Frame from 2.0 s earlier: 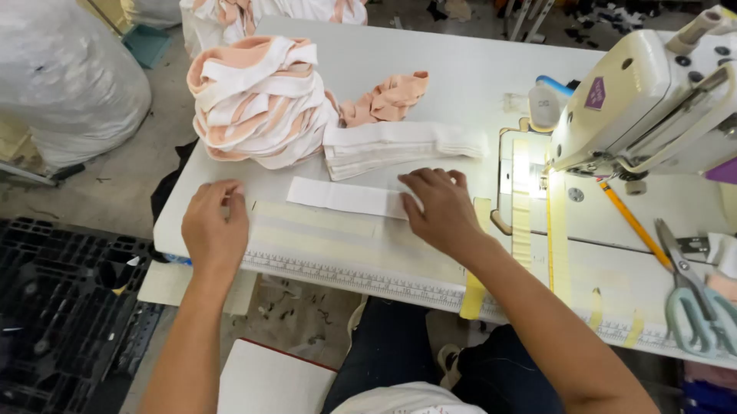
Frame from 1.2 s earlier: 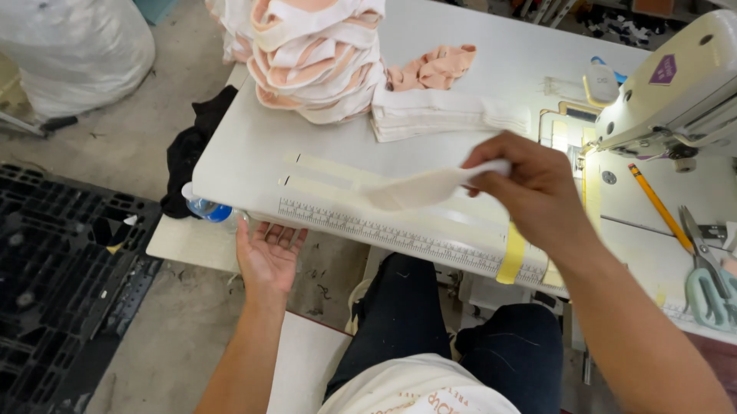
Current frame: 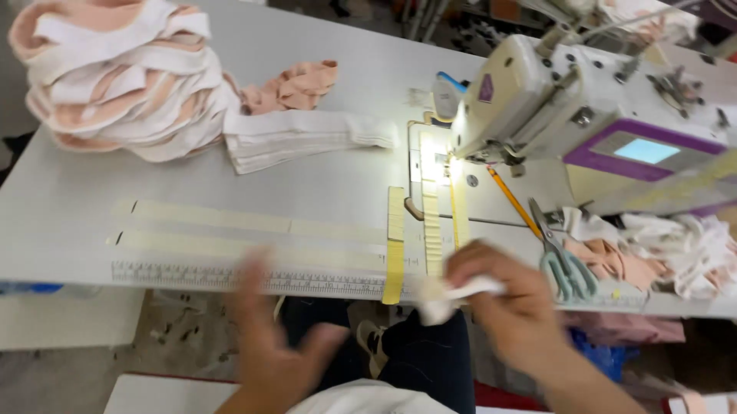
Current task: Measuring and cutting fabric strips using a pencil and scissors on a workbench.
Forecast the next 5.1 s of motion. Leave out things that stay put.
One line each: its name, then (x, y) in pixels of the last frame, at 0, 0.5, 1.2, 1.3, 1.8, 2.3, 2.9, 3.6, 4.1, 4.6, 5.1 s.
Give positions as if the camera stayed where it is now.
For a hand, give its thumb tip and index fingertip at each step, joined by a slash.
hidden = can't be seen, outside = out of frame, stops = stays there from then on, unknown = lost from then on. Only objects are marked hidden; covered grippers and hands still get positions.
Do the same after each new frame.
short white fabric strip: (449, 294) (351, 48) (340, 99) stops
white fabric strip: (305, 124) (305, 124) (291, 127) (295, 128) (303, 136) (369, 113) (369, 113) (245, 200) stops
left hand: (337, 326)/(263, 259) (341, 70)/(349, 31) (211, 124)/(211, 126) (211, 118)/(211, 124) (221, 132)/(218, 118) (351, 74)/(356, 63) outside/(270, 3) (120, 189)/(108, 172) (140, 198)/(101, 155) (141, 193)/(96, 155) (139, 194)/(93, 158)
right hand: (470, 285)/(451, 288) (372, 154)/(371, 118) (361, 168)/(353, 141) (363, 166)/(353, 146) (369, 165)/(360, 155) (378, 112)/(398, 58) (415, 200)/(417, 197) (333, 218)/(320, 211) (341, 221)/(325, 212) stops

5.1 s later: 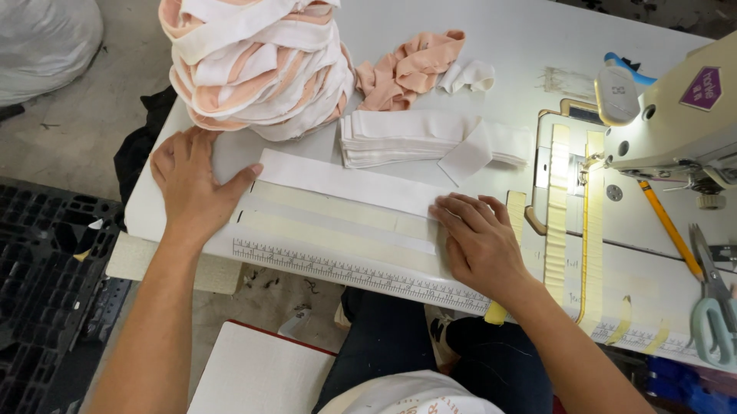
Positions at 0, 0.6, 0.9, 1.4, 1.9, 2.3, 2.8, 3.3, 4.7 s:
crumpled peach fabric strips: (409, 69) (385, 80) outside outside (370, 59) stops
left hand: (256, 173)/(219, 135) (229, 157)/(187, 136) (225, 161)/(180, 141) (228, 164)/(182, 139) (231, 168)/(187, 144) (234, 172)/(189, 146) (247, 181)/(203, 144) (233, 168)/(203, 139) (216, 157)/(189, 141)
right hand: (452, 231)/(431, 211) (389, 105)/(393, 92) outside outside outside (437, 64)/(411, 47) (447, 233)/(422, 216) (442, 234)/(420, 222) (493, 169)/(479, 154)

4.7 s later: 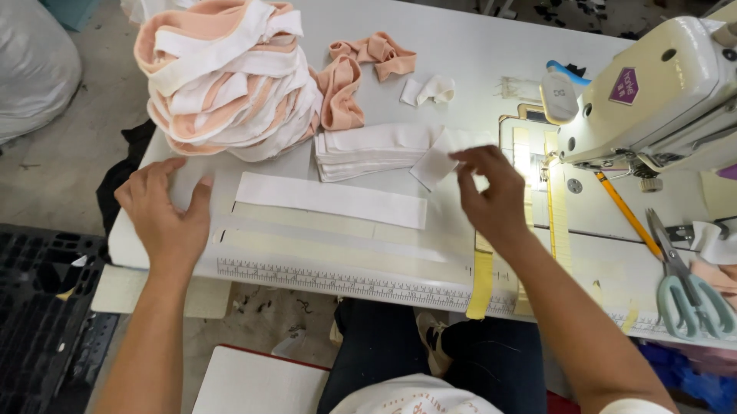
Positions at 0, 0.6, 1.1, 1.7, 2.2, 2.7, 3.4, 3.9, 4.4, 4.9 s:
white fabric strip: (332, 200) (332, 200) (332, 200) (332, 200) (303, 194) (297, 192) (298, 192) (294, 189) (354, 237) (366, 302)
scissors with mint green handles: (679, 278) (664, 263) (648, 297) (626, 344) (396, 302) (382, 283) (376, 281) (384, 287) (406, 328) (436, 371)
left hand: (207, 178)/(180, 164) (199, 204)/(188, 189) (159, 239)/(149, 222) (296, 223)/(299, 214) (355, 211)/(367, 213) (345, 207)/(357, 215) (357, 204)/(373, 203) (372, 199)/(373, 197) (358, 238)/(389, 235) (386, 304)/(431, 297)
right hand: (465, 169)/(451, 157) (649, 280)/(669, 261) unknown

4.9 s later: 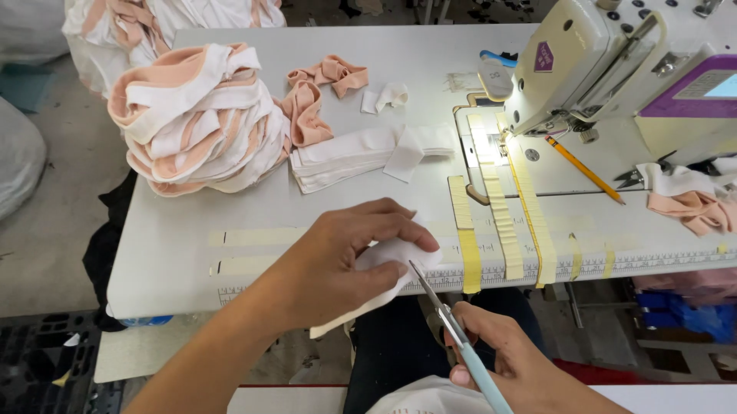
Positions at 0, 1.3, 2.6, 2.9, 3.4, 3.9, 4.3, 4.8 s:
white fabric strip: (378, 270) (372, 243) (300, 205) (287, 198) (287, 195) (290, 197) (322, 202) (413, 70)
scissors with mint green handles: (454, 329) (527, 228) (552, 213) stops
left hand: (396, 268)/(433, 251) (397, 204)/(431, 186) (227, 242)/(237, 223) (226, 239)/(232, 223) (215, 247)/(236, 229) (232, 240)/(242, 220) (259, 230)/(260, 223) (324, 119)/(324, 117)
right hand: (448, 360)/(453, 350) (525, 250)/(545, 251) (392, 228)/(365, 212) (390, 225)/(359, 212) (403, 216)/(368, 208) (380, 213)/(364, 200) (389, 204)/(382, 198) (433, 95)/(436, 81)

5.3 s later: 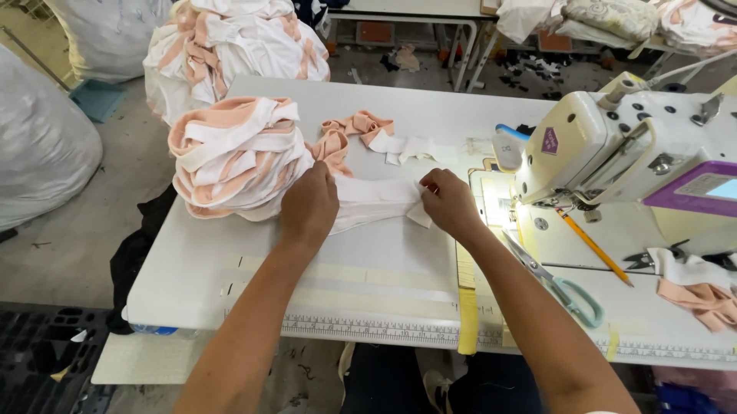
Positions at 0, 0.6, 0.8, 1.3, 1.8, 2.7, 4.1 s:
long white fabric strip: (378, 191) (483, 209) (504, 293) (474, 207) (332, 277) (328, 263) (345, 286)
left hand: (329, 177)/(328, 178) (535, 97)/(541, 139) (593, 107)/(610, 147) (430, 73)/(475, 70) (251, 273)/(249, 250) (241, 263)/(244, 249) (282, 265)/(285, 256)
right hand: (426, 193)/(423, 185) (556, 136)/(550, 71) (559, 158)/(556, 128) (487, 279)/(478, 275) (436, 262)/(429, 256) (420, 251)/(421, 250) (404, 285)/(399, 260)

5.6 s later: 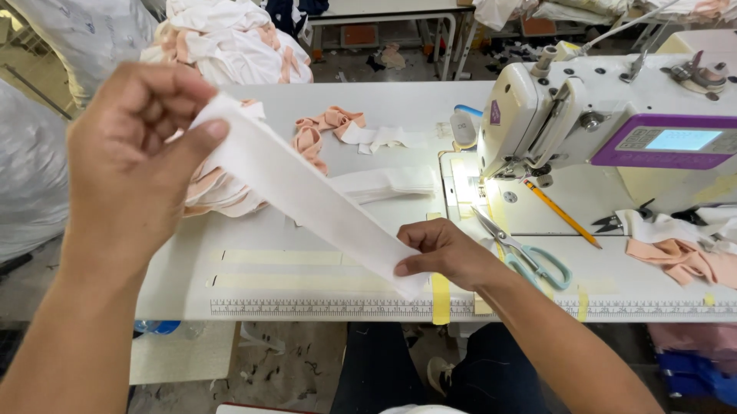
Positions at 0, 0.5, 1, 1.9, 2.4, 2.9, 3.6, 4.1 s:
long white fabric strip: (313, 198) (320, 253) (312, 249) (308, 244) (309, 240) stops
left hand: (221, 132)/(203, 101) (226, 257)/(217, 242) (223, 253)/(218, 241) (223, 241)/(222, 231) (228, 248)/(212, 232) (218, 243)/(211, 231) (205, 240)/(190, 229) (196, 236)/(186, 232)
right hand: (396, 270)/(414, 264) (399, 250)/(403, 248) (399, 243)/(403, 246) (388, 238)/(397, 244) (386, 236)/(394, 242) (388, 238)/(396, 242) (471, 237)/(489, 230) (526, 271)/(546, 269)

